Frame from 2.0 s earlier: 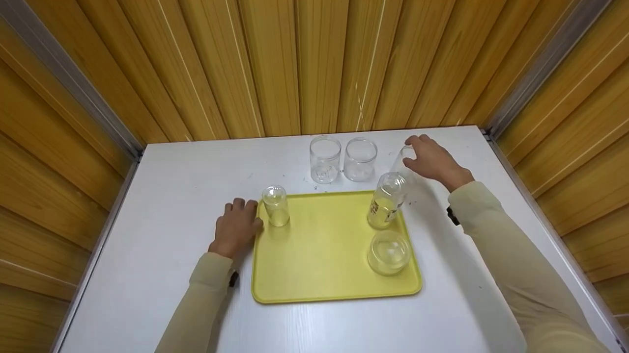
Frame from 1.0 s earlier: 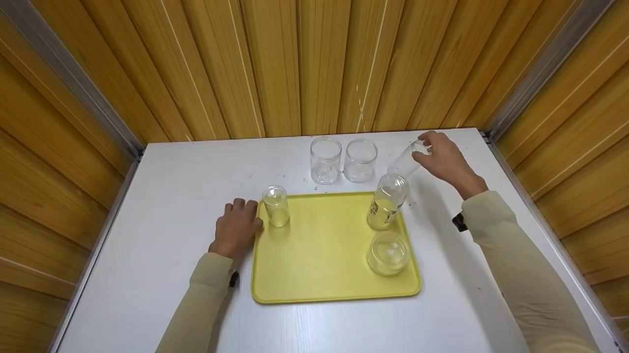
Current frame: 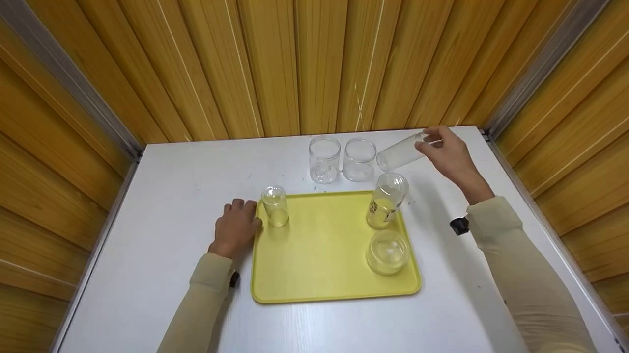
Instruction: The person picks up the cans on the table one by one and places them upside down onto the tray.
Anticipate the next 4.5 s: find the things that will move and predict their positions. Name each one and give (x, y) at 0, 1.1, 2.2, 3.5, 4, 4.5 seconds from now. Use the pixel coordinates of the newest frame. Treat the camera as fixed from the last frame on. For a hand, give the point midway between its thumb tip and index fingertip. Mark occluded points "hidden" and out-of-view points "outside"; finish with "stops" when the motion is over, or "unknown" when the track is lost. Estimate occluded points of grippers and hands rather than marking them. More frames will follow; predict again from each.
slim clear plastic can: (404, 152) (396, 151) (384, 156) (376, 160) stops
left hand: (261, 214) (262, 214) (261, 214) (258, 183) (267, 164) (286, 160)
right hand: (425, 140) (423, 140) (415, 148) (412, 155) stops

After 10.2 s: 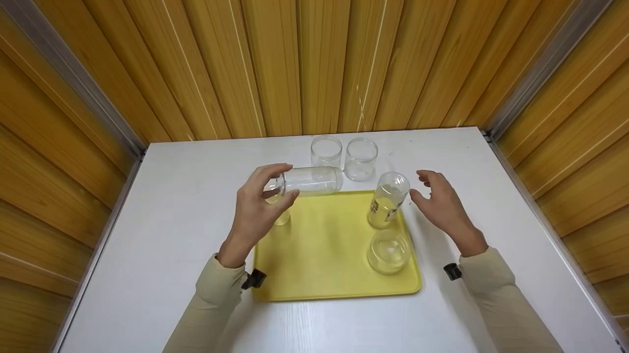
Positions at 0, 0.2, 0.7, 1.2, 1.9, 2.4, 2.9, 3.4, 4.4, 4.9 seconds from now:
slim clear plastic can: (311, 180) (307, 182) (303, 184) (300, 186) (296, 191) (293, 193) (290, 197) (285, 208) (281, 226) (277, 233)
left hand: (300, 182) (298, 182) (295, 182) (293, 182) (293, 184) (291, 187) (291, 191) (292, 200) (289, 221) (287, 230)
right hand: (421, 185) (419, 188) (414, 196) (412, 204) (408, 213) (408, 219) stops

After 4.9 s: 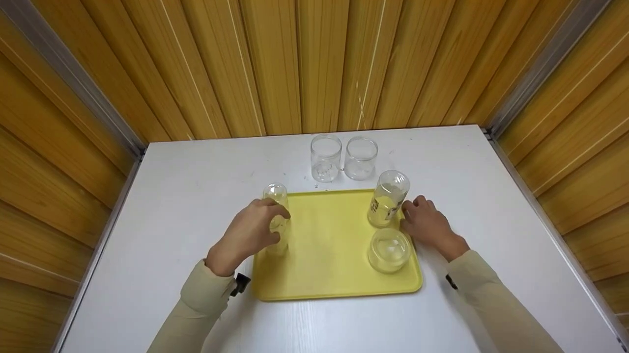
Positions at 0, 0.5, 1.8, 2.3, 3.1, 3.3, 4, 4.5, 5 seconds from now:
left hand: (286, 230) (285, 233) (299, 218) (309, 197) (320, 177) (322, 173) (326, 161) (331, 158) (333, 155)

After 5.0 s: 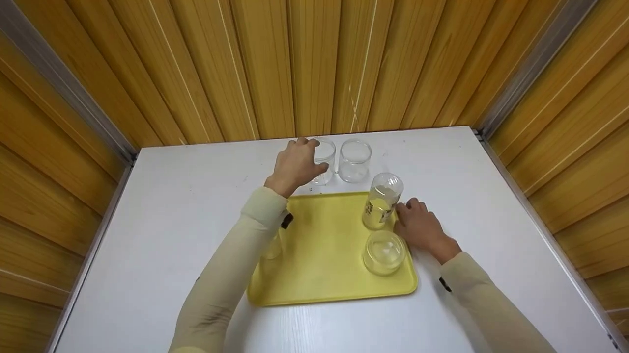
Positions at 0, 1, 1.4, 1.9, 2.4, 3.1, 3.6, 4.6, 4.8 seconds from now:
left hand: (327, 158) (331, 152) (330, 151) (330, 150) (333, 150) (335, 152) (335, 152) (332, 143) (331, 141)

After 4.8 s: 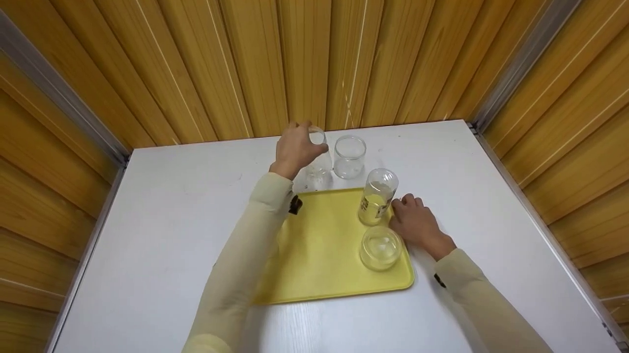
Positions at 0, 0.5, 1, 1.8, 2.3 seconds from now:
left hand: (325, 139) (319, 140) (315, 144) (306, 145) (299, 144)

